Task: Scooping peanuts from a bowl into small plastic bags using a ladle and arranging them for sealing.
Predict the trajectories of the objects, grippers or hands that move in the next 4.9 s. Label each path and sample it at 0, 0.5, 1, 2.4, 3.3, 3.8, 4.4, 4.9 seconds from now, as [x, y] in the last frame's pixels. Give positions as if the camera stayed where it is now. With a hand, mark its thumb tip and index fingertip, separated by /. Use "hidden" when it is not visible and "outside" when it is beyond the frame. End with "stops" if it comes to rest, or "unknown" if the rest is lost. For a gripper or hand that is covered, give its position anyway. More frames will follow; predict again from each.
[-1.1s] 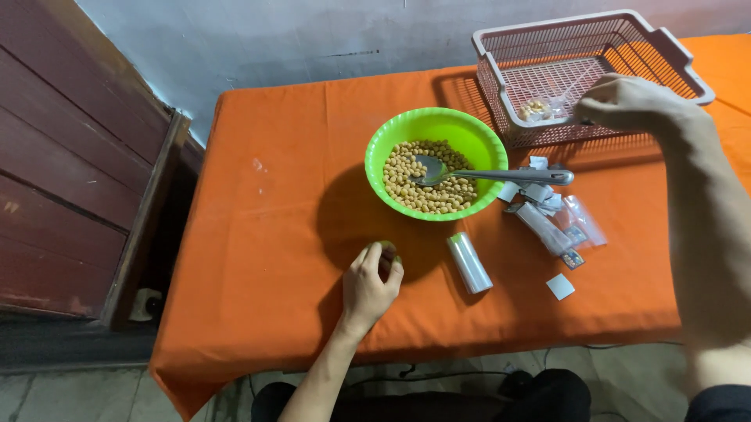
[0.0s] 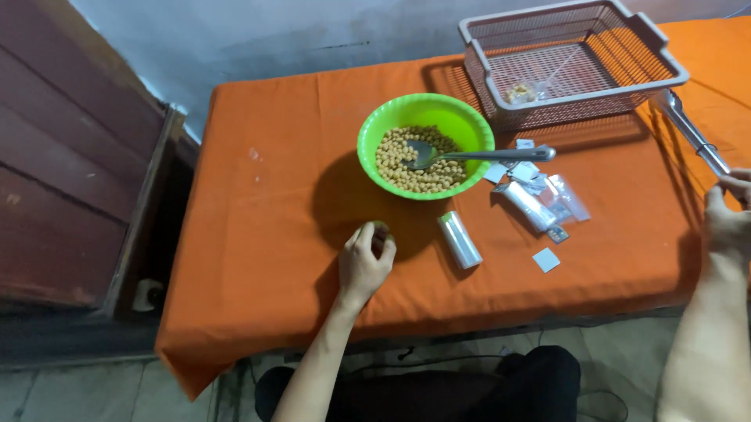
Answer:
folded stack of clear plastic bags: [460, 240] [460, 240] [445, 241] [416, 283] stops
single clear plastic bag: hidden hidden hidden [437, 235] [429, 219] [426, 216] [392, 219] [392, 218]
metal tongs: [699, 141] [658, 155] [658, 155] hidden hidden hidden hidden hidden
left hand: [389, 238]/[385, 232] [387, 236]/[384, 230] [444, 229]/[430, 219] [434, 239]/[433, 201] [391, 217]/[384, 202] [377, 213]/[378, 214] [386, 221]/[375, 232] [383, 228]/[383, 223]
right hand: [713, 186]/[709, 183] [639, 200]/[632, 192] [448, 238]/[452, 237] [467, 183]/[479, 174] [484, 194]/[483, 188] [481, 189]/[476, 190] [380, 241]/[386, 236] [416, 223]/[410, 208]

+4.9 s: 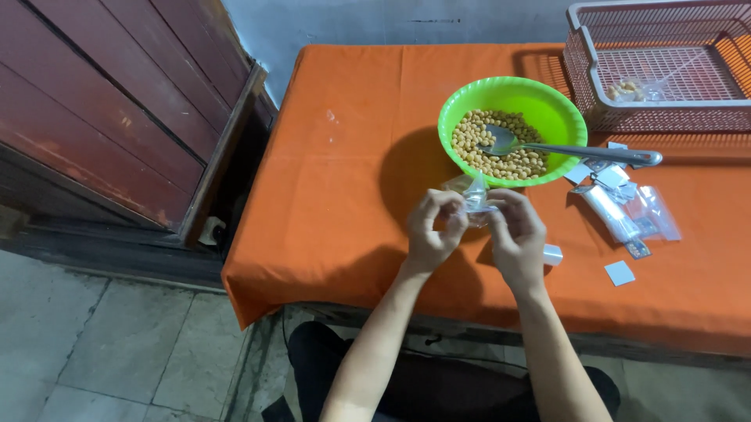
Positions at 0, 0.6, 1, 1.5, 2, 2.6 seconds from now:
single clear plastic bag: [472, 199] [485, 225] [491, 226] [478, 220] [460, 223] [434, 223]
left hand: [460, 208]/[462, 202] [505, 264]/[499, 202] [482, 219]/[494, 194] [487, 218]/[488, 184] [479, 228]/[483, 190] [454, 204]/[449, 191]
right hand: [494, 209]/[491, 193] [494, 219]/[502, 196] [484, 217]/[492, 190] [489, 208]/[504, 198] [483, 231]/[473, 218] [501, 193]/[507, 175]

